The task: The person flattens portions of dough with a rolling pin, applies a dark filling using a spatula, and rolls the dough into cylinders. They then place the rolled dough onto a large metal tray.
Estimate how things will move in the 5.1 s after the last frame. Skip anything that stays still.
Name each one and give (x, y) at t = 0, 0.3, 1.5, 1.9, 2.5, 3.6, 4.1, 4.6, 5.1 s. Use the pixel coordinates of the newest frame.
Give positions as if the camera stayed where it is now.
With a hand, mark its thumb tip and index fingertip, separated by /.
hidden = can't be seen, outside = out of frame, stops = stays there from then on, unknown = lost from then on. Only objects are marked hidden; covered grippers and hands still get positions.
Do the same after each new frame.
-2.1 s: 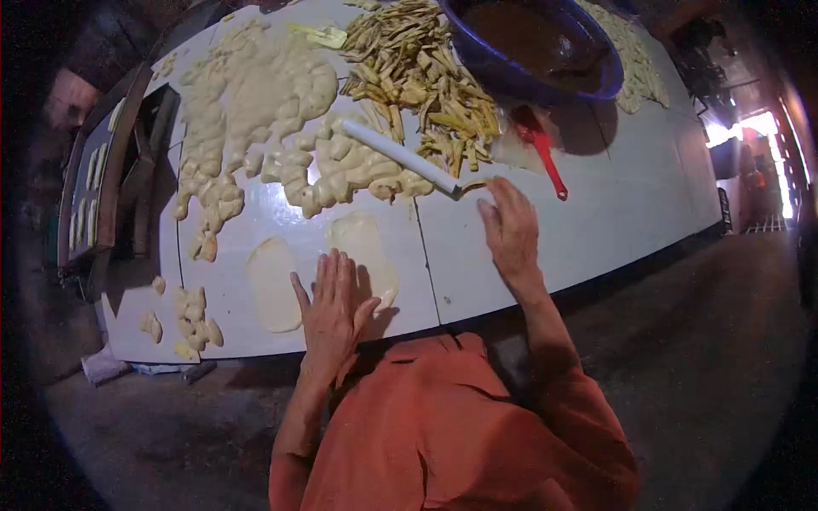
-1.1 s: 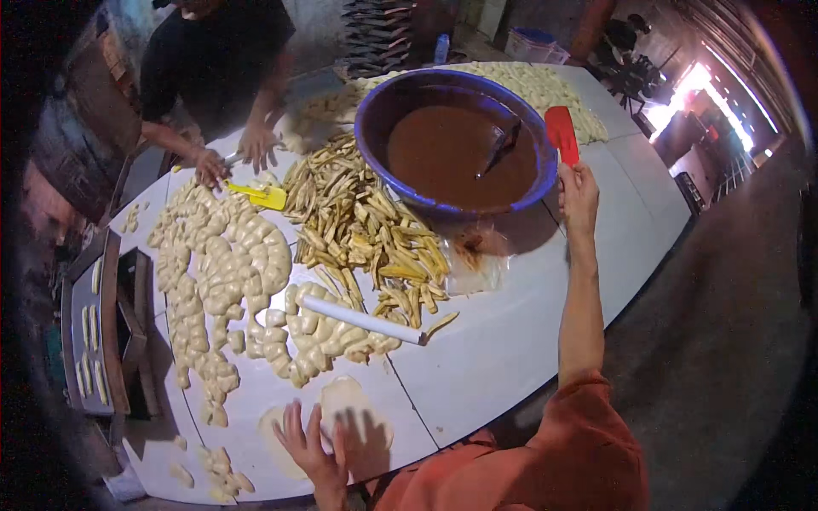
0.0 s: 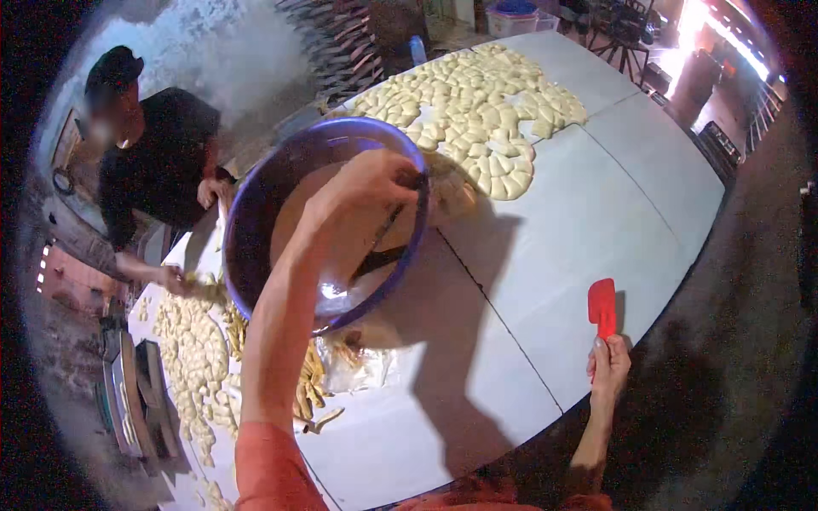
red spatula: (605, 319) (591, 309) (323, 284) (323, 288) (280, 402) (289, 480) (300, 476) (278, 438) (319, 291)
metal ladle with dark handle: (378, 233) (396, 236) (415, 238) stops
left hand: (408, 191)/(411, 173) (432, 220)/(440, 195) (274, 498)/(261, 496) (265, 496)/(251, 500) (255, 493)/(240, 501) (267, 488)/(243, 495) unknown
right hand: (598, 337)/(599, 342) (588, 325)/(589, 326) (336, 277)/(344, 265) (340, 279)/(363, 279) (299, 392)/(315, 389) (314, 475)/(318, 468) (323, 476)/(333, 467) (302, 430)/(318, 435) (330, 282)/(348, 263)

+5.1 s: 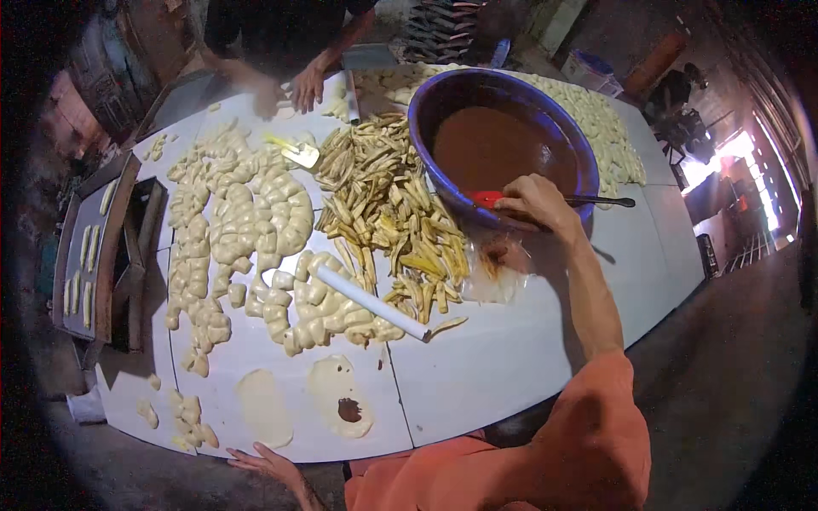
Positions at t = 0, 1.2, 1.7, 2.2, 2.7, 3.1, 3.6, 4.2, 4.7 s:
red spatula: (496, 201) (292, 395) (271, 423) (284, 419) (280, 424) (289, 420) (307, 390) (520, 240) (582, 235)
left hand: (252, 440)/(226, 445) (262, 436)/(227, 438) (325, 436)/(292, 411) (321, 445)/(283, 416) (324, 447)/(286, 417) (316, 445)/(278, 415) (319, 453)/(295, 424) (313, 459)/(293, 435) (298, 451)/(256, 428)
right hand: (500, 199)/(511, 192) (334, 382)/(336, 373) (307, 422)/(311, 411) (318, 418)/(322, 409) (317, 424)/(318, 413) (323, 423)/(327, 413) (341, 392)/(346, 390) (544, 259)/(550, 243) (580, 246)/(576, 251)

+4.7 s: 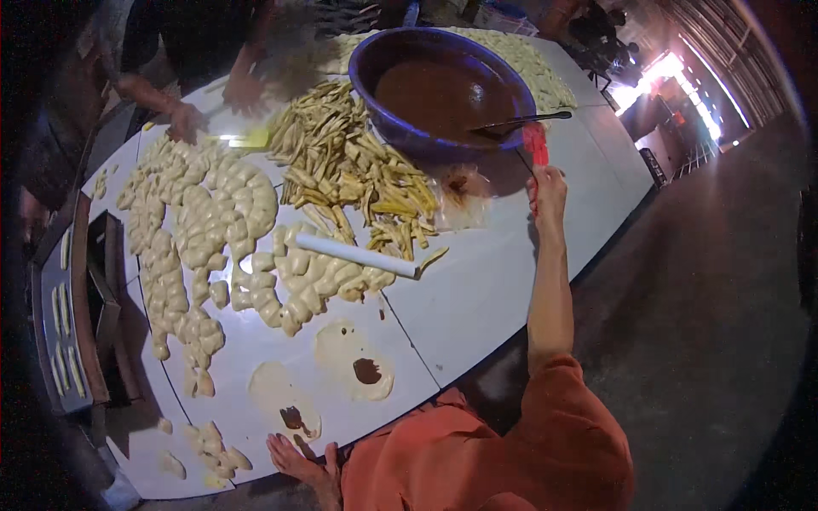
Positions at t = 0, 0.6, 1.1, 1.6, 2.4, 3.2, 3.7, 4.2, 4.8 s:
red spatula: (538, 151) (482, 117) (452, 134) (527, 135) (484, 204) stops
yellow banana strip: hidden hidden hidden hidden hidden (423, 168) (357, 308) (310, 415) (314, 414)
left hand: (330, 439)/(281, 431) (329, 435)/(283, 430) (328, 438)/(281, 437) (324, 438)/(279, 446) (324, 437)/(280, 437) (326, 439)/(284, 438) (336, 428)/(290, 428) (311, 423)/(293, 411) (306, 424)/(297, 414)
right hand: (539, 161)/(535, 167) (474, 133)/(483, 135) (476, 123)/(469, 114) (545, 113)/(537, 114) (497, 214)/(503, 208) (422, 170)/(427, 168) (366, 310)/(367, 307) (312, 422)/(309, 409) (329, 411)/(325, 404)

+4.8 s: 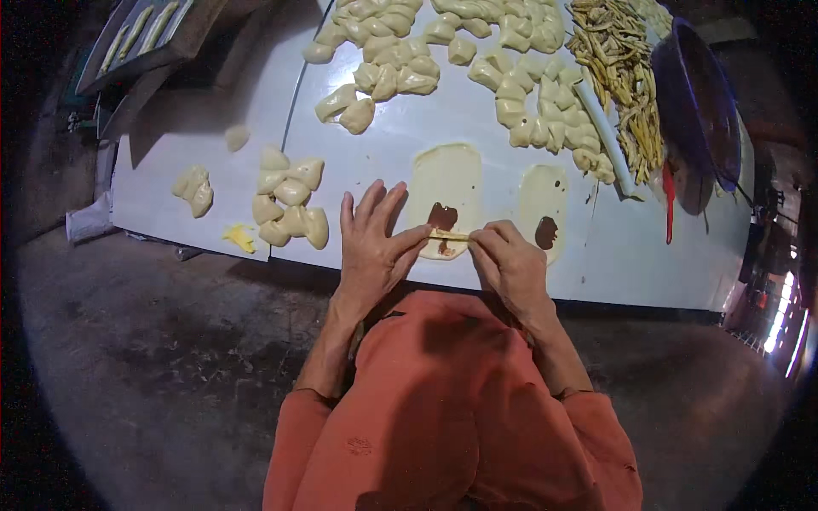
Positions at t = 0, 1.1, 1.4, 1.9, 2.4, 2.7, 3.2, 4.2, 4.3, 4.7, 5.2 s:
flattened dough piece: (444, 201) (449, 189) (445, 187) (450, 185) (461, 174) (456, 170) (456, 163) (468, 154) (463, 155) (466, 145) (462, 136)
left hand: (421, 241)/(426, 224) (396, 223)/(402, 203) (412, 225)/(407, 206) (419, 225)/(420, 210) (415, 192)/(410, 182) (421, 198)/(428, 183) (429, 199)/(435, 180) (424, 180)/(432, 160) (421, 184)/(433, 162) (432, 166)/(440, 145) (432, 150)/(439, 130)
right hand: (473, 244)/(474, 235) (474, 232)/(473, 212) (460, 230)/(468, 218) (468, 226)/(470, 212) (473, 195)/(483, 189) (470, 211)/(473, 192) (464, 212)/(467, 186) (473, 199)/(480, 184) (467, 197)/(473, 181) (472, 182)/(477, 159) (474, 161)/(476, 141)

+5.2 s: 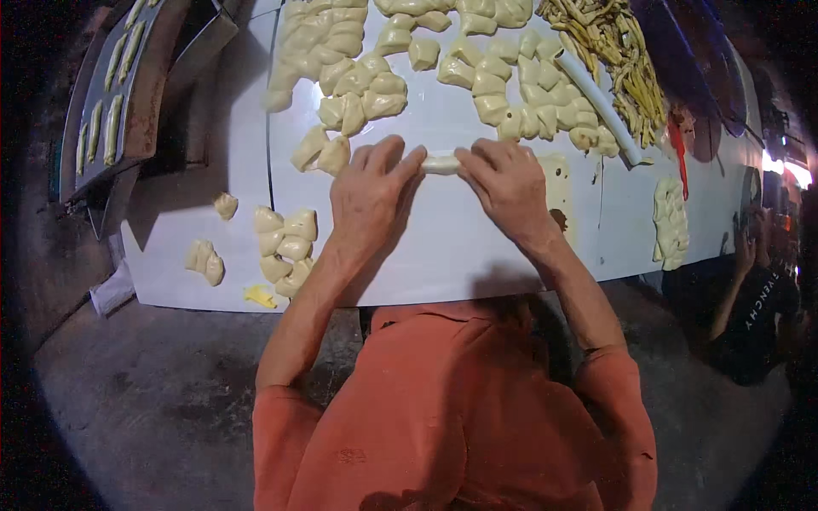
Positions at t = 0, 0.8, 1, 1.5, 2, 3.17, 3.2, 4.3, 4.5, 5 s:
flattened dough piece: (441, 165) (474, 190) (482, 229) (499, 231) stops
yellow banana strip: hidden hidden hidden hidden hidden (625, 94) (624, 95) (606, 179) (545, 236) (551, 234)
left hand: (420, 169)/(422, 147) (400, 205)/(410, 187) (398, 248)/(408, 219) (388, 238)/(393, 201) (461, 246)/(475, 217) (510, 201)/(518, 169) (510, 201)/(519, 170) (518, 216)/(522, 187) (530, 239)/(535, 212) (531, 243)/(538, 229)
right hand: (467, 167)/(464, 146) (458, 205)/(457, 183) (526, 220)/(538, 183) (613, 210)/(618, 185) (660, 129)/(671, 129) (628, 86)/(629, 86) (627, 86)/(629, 87) (614, 187)/(613, 176) (556, 242)/(553, 219) (567, 234)/(567, 226)

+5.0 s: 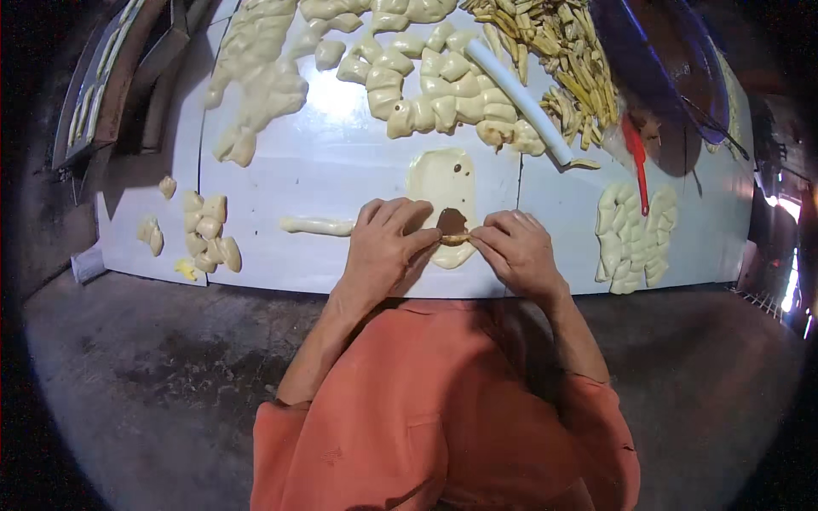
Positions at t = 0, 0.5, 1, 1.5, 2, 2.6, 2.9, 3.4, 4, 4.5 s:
flattened dough piece: (444, 207) (441, 206) (441, 196) (442, 194) (443, 192) (443, 184) (444, 182) (442, 175) (450, 176) (445, 168)
left hand: (430, 246)/(436, 230) (429, 260)/(430, 250) (404, 242)/(414, 222) (422, 227)/(415, 218) (426, 235)/(428, 217) (422, 214)/(420, 201) (416, 214)/(422, 198) (401, 202)/(407, 186) (431, 212)/(431, 152) (418, 187)/(421, 175)
right hand: (477, 240)/(477, 231) (472, 256)/(468, 246) (483, 229)/(474, 212) (467, 227)/(474, 219) (464, 223)/(469, 216) (469, 206)/(473, 197) (467, 216)/(469, 195) (481, 191)/(488, 179) (469, 208)/(470, 159) (470, 194)/(470, 173)

